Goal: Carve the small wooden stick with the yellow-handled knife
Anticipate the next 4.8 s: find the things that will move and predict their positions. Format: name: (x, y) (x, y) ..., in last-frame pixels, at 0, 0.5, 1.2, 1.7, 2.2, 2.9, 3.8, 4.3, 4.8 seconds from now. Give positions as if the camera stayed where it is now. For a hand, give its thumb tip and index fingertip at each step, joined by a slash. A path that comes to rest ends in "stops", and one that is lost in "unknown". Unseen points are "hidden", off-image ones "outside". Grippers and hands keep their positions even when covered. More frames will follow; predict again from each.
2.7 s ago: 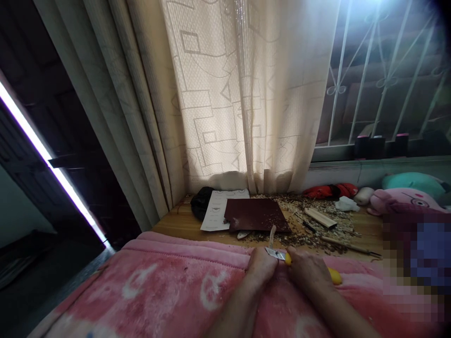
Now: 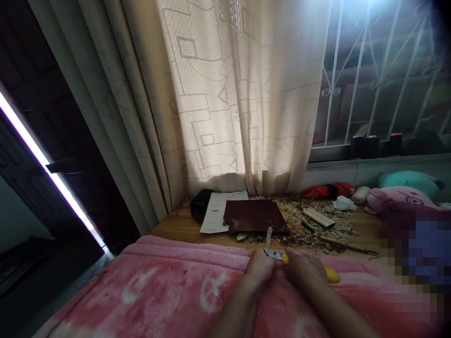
left hand: (277, 261)/(279, 259) (279, 264)/(280, 258) (280, 264)/(282, 257) (282, 263)/(282, 258) (279, 270)/(286, 263) (283, 266)/(284, 260) (280, 274)/(286, 263) (283, 266)/(286, 261) (281, 268)/(286, 263)

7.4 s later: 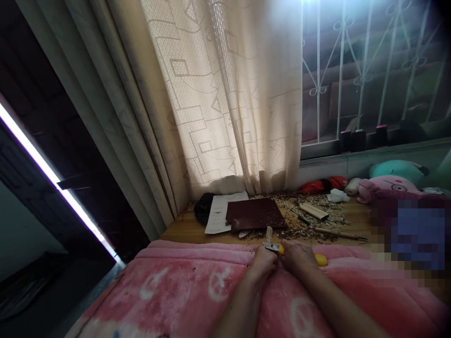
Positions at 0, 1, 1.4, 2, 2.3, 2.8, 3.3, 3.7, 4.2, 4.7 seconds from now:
left hand: (279, 262)/(283, 256) (279, 261)/(284, 252) (279, 261)/(283, 253) (280, 265)/(282, 257) (278, 262)/(281, 255) (278, 251)/(280, 254) (281, 255)/(282, 250) (279, 262)/(280, 255) (280, 258)/(277, 255) (281, 247)/(283, 255)

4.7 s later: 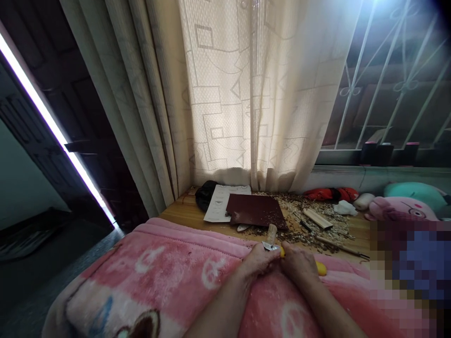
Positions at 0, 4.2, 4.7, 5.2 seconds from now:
yellow-handled knife: (282, 252) (285, 245) (289, 243) (288, 243)
left hand: (282, 250)/(281, 258) (273, 243)/(273, 249) (273, 239)/(276, 251) (268, 235)/(273, 247)
right hand: (282, 253)/(284, 253) (286, 248)/(287, 249) (291, 246)/(291, 247) (290, 246)/(291, 249)

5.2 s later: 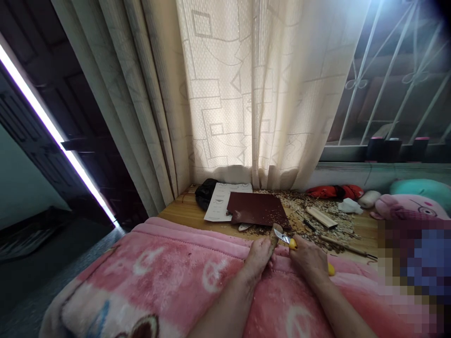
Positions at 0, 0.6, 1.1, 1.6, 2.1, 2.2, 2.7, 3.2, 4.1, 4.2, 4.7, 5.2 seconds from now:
yellow-handled knife: (292, 243) (291, 243) (291, 244) (291, 244) (293, 242) (294, 243) (292, 246) (288, 254) stops
left hand: (271, 236)/(276, 247) (280, 244)/(279, 250) (283, 250)/(280, 253) (271, 241)/(281, 249) (271, 236)/(284, 248) (275, 239)/(285, 249) (283, 257)/(289, 258) (286, 263)/(290, 260) (282, 265)/(283, 259) stops
right hand: (294, 246)/(295, 249) (292, 245)/(294, 248) (291, 246)/(294, 249) (292, 248)/(294, 249) (295, 247)/(296, 248) (295, 247)/(296, 247) (290, 248)/(293, 250) (291, 256)/(289, 254) (285, 254)/(287, 252) (285, 254)/(288, 253) (287, 255)/(286, 253) (289, 256)/(286, 252)

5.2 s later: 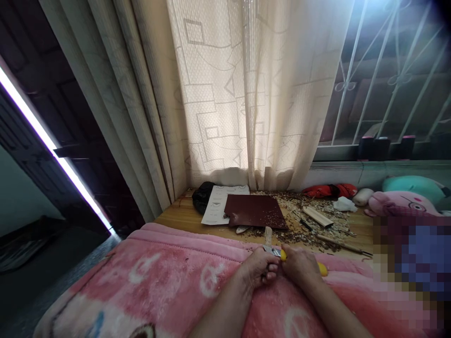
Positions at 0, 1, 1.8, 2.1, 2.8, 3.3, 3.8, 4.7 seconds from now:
right hand: (286, 257)/(284, 253) (283, 257)/(283, 255) (280, 253)/(284, 252) (281, 248)/(285, 249) (281, 256)/(283, 255) (282, 257)/(283, 254) (280, 254)/(283, 253) (280, 251)/(284, 252)

